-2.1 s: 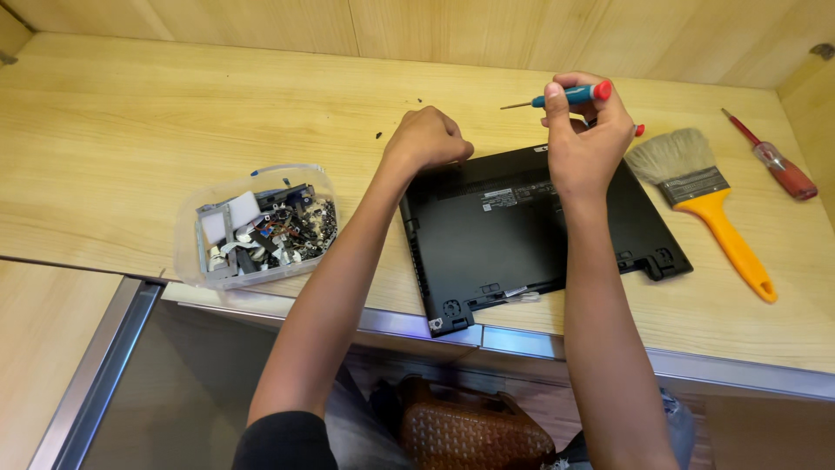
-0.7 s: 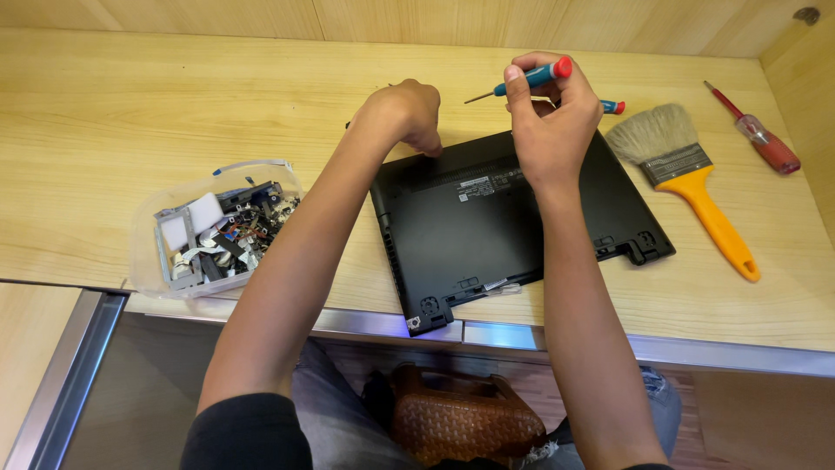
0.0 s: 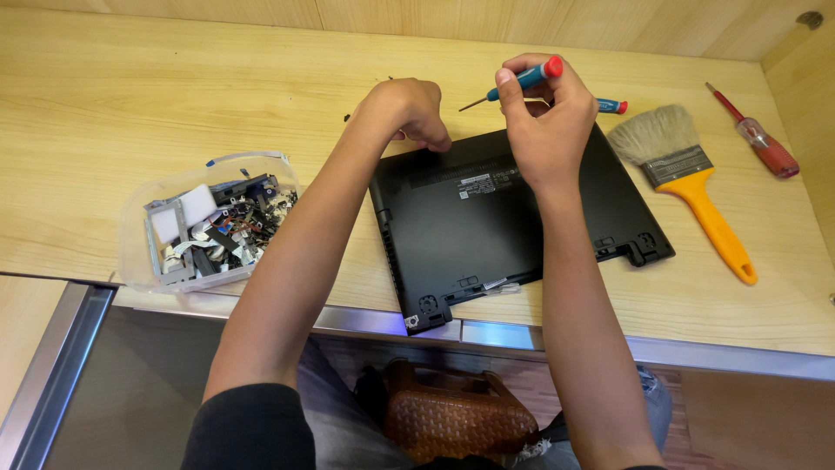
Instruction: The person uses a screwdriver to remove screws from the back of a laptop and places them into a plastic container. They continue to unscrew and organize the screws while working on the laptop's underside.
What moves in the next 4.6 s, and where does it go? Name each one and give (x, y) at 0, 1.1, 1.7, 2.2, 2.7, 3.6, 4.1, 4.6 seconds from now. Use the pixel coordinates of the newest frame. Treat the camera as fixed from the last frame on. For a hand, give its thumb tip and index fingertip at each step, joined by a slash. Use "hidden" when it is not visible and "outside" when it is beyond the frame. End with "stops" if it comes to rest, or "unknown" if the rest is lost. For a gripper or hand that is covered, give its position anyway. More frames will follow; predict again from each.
teal precision screwdriver with red cap: (517, 84) (475, 103) (462, 97) (429, 88) (429, 88) (421, 87) (446, 98) (445, 89)
left hand: (438, 148)/(422, 145) (421, 150)/(424, 150) (414, 150)/(422, 151) (404, 120)/(437, 39) (427, 101)/(438, 40) (417, 97)/(431, 49) (452, 99)/(466, 54) (442, 96)/(456, 45)
right hand: (504, 71)/(505, 75) (457, 95)/(466, 102) (439, 93)/(453, 100) (412, 102)/(443, 102) (432, 101)/(450, 92) (421, 105)/(430, 128) (444, 103)/(430, 79) (434, 107)/(459, 100)

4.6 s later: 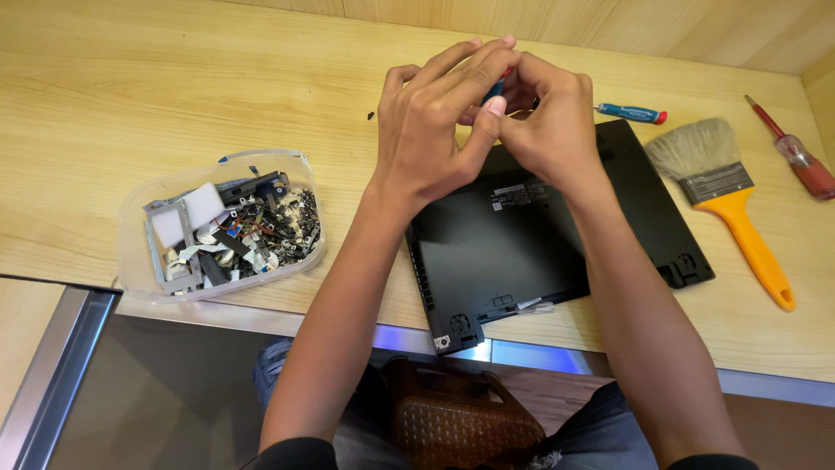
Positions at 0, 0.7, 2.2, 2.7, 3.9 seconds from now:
teal precision screwdriver with red cap: (493, 94) (483, 87) (478, 95) (500, 98) (471, 98)
left hand: (495, 103)/(516, 47) (484, 101)/(504, 38) (449, 159)/(445, 157) (447, 158)/(445, 159) (484, 101)/(494, 44)
right hand: (475, 111)/(504, 106) (475, 98)/(474, 89) (461, 93)/(474, 72) (487, 91)/(499, 93) (475, 101)/(462, 81)

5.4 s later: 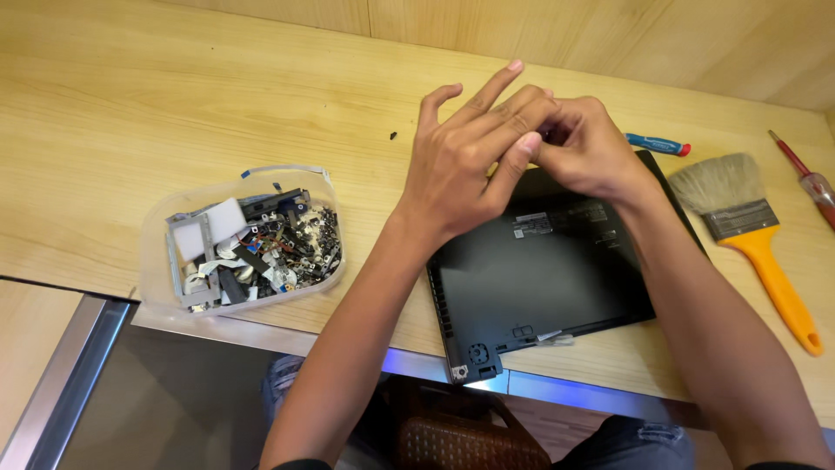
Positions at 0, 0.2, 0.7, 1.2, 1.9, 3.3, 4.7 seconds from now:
teal precision screwdriver with red cap: hidden hidden (551, 123) (581, 115) (554, 139) (549, 147) (542, 152)
left hand: (530, 137)/(558, 107) (578, 149)/(597, 115) (541, 139)/(566, 85) (325, 167)/(345, 148) (289, 266)/(272, 219) (203, 239)/(231, 247) (246, 257)/(245, 248)
right hand: (518, 138)/(519, 147) (542, 142)/(562, 160) (526, 141)/(535, 130) (565, 110)/(576, 100) (539, 136)/(550, 130) (531, 148)/(536, 141) (526, 153)/(530, 145)

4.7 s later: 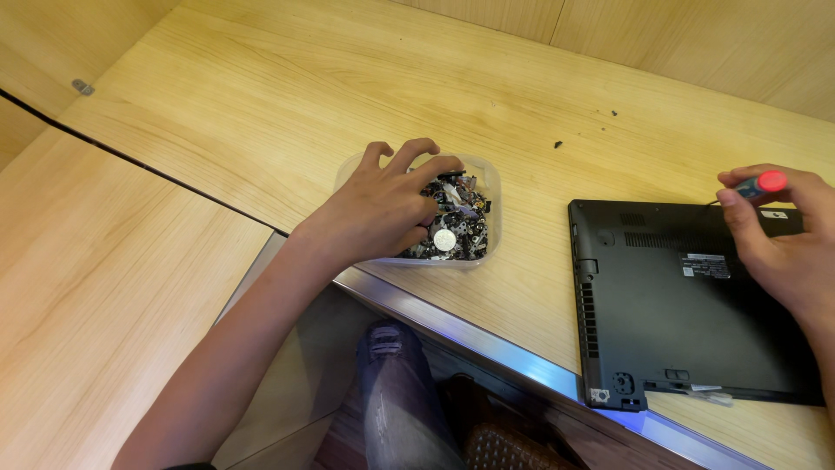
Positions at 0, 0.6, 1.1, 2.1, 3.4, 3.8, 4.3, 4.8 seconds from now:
teal precision screwdriver with red cap: (749, 191) (747, 188) (746, 190) (786, 173) outside outside outside outside
left hand: (417, 231)/(418, 223) (417, 200)/(413, 204) (417, 173)/(422, 180) (486, 181)/(476, 202) (785, 206)/(799, 217) (784, 209)/(794, 220) (787, 203)/(788, 218) (770, 199)/(775, 216)
right hand: (726, 188)/(734, 180) (724, 187)/(731, 181) (722, 192)/(729, 179) (765, 170)/(784, 162) outside outside outside outside

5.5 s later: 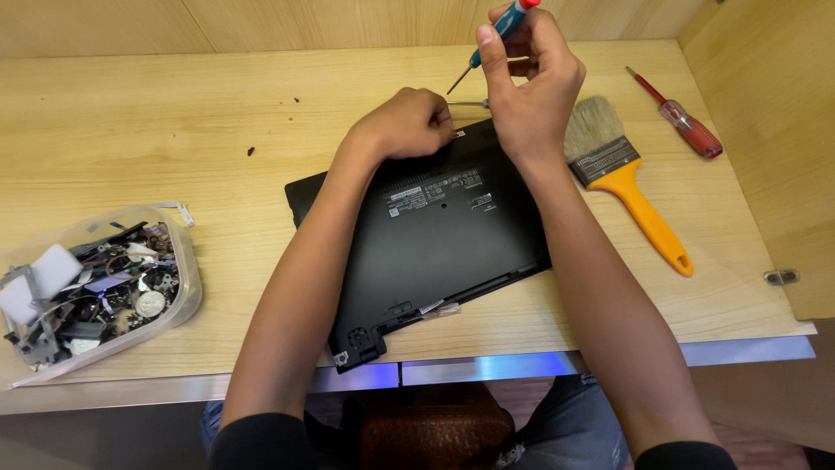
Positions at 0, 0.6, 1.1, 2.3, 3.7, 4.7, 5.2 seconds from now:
teal precision screwdriver with red cap: (497, 35) (513, 22) (521, 23) (483, 60) (464, 60) (468, 76) (466, 76)
left hand: (443, 128)/(442, 139) (451, 128)/(452, 136) (445, 119)/(455, 135) (443, 130)/(455, 132) (474, 11)/(490, 13) (485, 30)/(506, 24) (481, 33)/(504, 23)
right hand: (485, 28)/(493, 27) (501, 15)/(509, 15) (512, 15)/(518, 10) (472, 54)/(478, 57) (445, 74)/(457, 49) (458, 82)/(456, 66) (453, 82)/(461, 64)

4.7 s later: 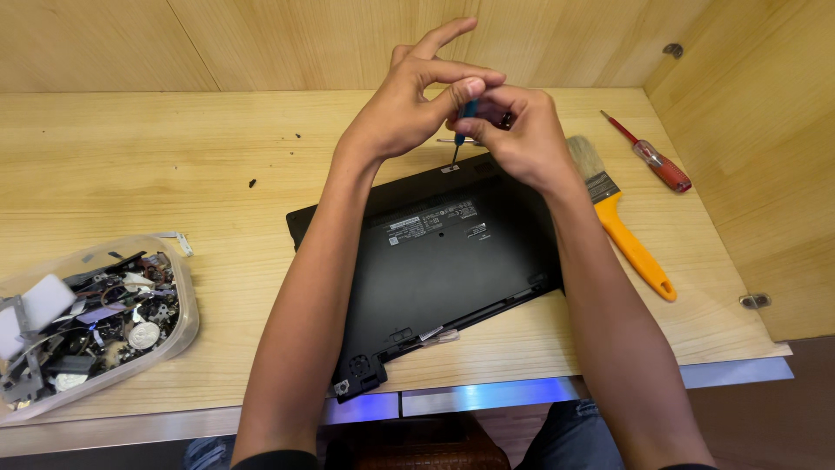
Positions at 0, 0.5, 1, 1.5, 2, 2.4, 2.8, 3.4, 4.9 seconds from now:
teal precision screwdriver with red cap: (465, 119) (463, 119) (467, 118) (463, 118) (457, 112) (466, 117) (451, 120) (386, 153) (347, 217)
clear plastic container of screws and parts: (85, 326) (85, 326) (85, 326) (85, 326) (85, 326) (85, 326) (85, 326) (82, 323) (204, 339)
left hand: (482, 81)/(499, 76) (478, 83)/(497, 75) (482, 81)/(500, 67) (473, 78)/(494, 64) (464, 75)/(482, 61) (477, 83)/(498, 69) (452, 90)/(470, 69) (76, 420)/(66, 384) (134, 333)/(128, 322)
right hand: (455, 124)/(453, 110) (451, 124)/(458, 108) (459, 117)/(456, 100) (450, 115)/(454, 96) (443, 116)/(457, 105) (457, 109)/(450, 100) (442, 112)/(434, 94) (399, 155)/(369, 137) (360, 218)/(330, 204)

